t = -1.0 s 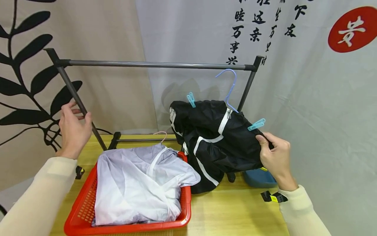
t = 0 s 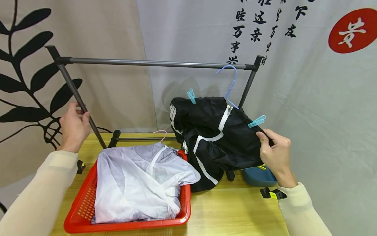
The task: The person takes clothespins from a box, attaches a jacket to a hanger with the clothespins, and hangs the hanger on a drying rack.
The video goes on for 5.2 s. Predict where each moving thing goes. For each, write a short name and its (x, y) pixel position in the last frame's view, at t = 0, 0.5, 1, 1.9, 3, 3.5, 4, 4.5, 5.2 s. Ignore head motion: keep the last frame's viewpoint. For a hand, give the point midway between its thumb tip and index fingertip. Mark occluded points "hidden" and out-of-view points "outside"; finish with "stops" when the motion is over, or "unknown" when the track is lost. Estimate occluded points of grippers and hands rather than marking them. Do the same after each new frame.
black jacket pinned on blue hanger: (217, 138) (214, 132) (211, 129) (210, 135) stops
left hand: (82, 108) (82, 109) (82, 109) (82, 109) (82, 109) (82, 109) (82, 112) (88, 115) (128, 136)
right hand: (252, 133) (252, 124) (245, 115) (237, 119) (246, 121) (242, 129) (219, 143) (200, 157) (187, 163)

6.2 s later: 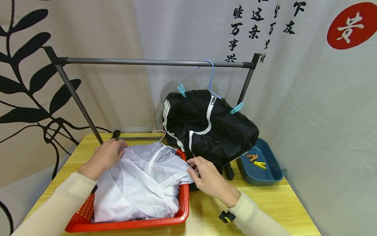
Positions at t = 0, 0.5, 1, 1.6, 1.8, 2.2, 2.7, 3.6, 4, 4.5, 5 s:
lavender-white jacket on pink hanger: (143, 181) (142, 181) (142, 181) (142, 177) (142, 176) (143, 172) (145, 172) (152, 173) (152, 173) (155, 173) (158, 173)
left hand: (122, 149) (122, 149) (122, 149) (117, 145) (116, 143) (117, 136) (120, 134) (133, 136) (132, 137) (134, 136) (138, 138)
right hand: (184, 166) (183, 167) (183, 167) (184, 164) (184, 163) (187, 160) (189, 158) (194, 155) (201, 154) (197, 154) (196, 151)

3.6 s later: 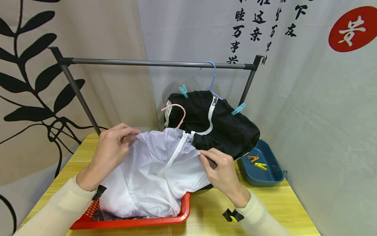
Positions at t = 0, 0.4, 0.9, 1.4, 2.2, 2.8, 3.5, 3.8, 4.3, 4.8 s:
lavender-white jacket on pink hanger: (154, 172) (154, 172) (156, 171) (160, 172) (156, 168) (157, 168) (157, 167) (158, 166) (158, 162) (159, 161)
left hand: (135, 136) (135, 136) (136, 136) (140, 137) (125, 132) (144, 136) (141, 135) (140, 132) (137, 126) (138, 125)
right hand: (195, 155) (202, 154) (199, 155) (197, 151) (203, 149) (203, 149) (203, 147) (206, 150) (214, 153) (215, 152)

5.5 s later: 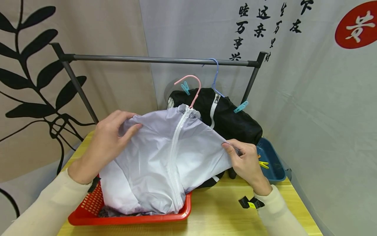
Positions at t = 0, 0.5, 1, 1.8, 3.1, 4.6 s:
left hand: (136, 124) (135, 130) (136, 135) (128, 134) (124, 138) (124, 139)
right hand: (219, 147) (222, 146) (224, 143) (247, 140) (260, 150) (250, 163)

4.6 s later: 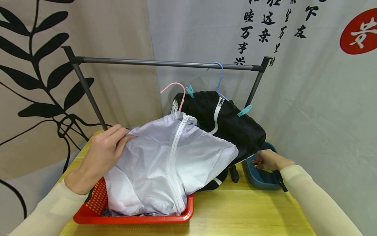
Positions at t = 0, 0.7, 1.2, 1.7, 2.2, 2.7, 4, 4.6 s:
orange clothespin: (256, 162) (258, 157) (263, 149) (270, 148) (276, 145) (274, 141) (243, 146) (220, 144)
right hand: (253, 166) (254, 160) (259, 151) (265, 147) (271, 142) (270, 140) (237, 147) (214, 147)

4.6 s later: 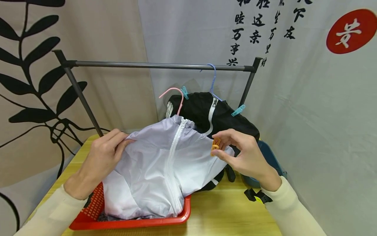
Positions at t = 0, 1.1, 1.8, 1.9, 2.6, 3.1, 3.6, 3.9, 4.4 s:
orange clothespin: (216, 146) (186, 140) (164, 128) (161, 127) (144, 132) (144, 135) (140, 132) stops
right hand: (210, 147) (181, 142) (157, 129) (154, 128) (140, 129) (138, 132) (132, 130) (133, 129) (141, 133)

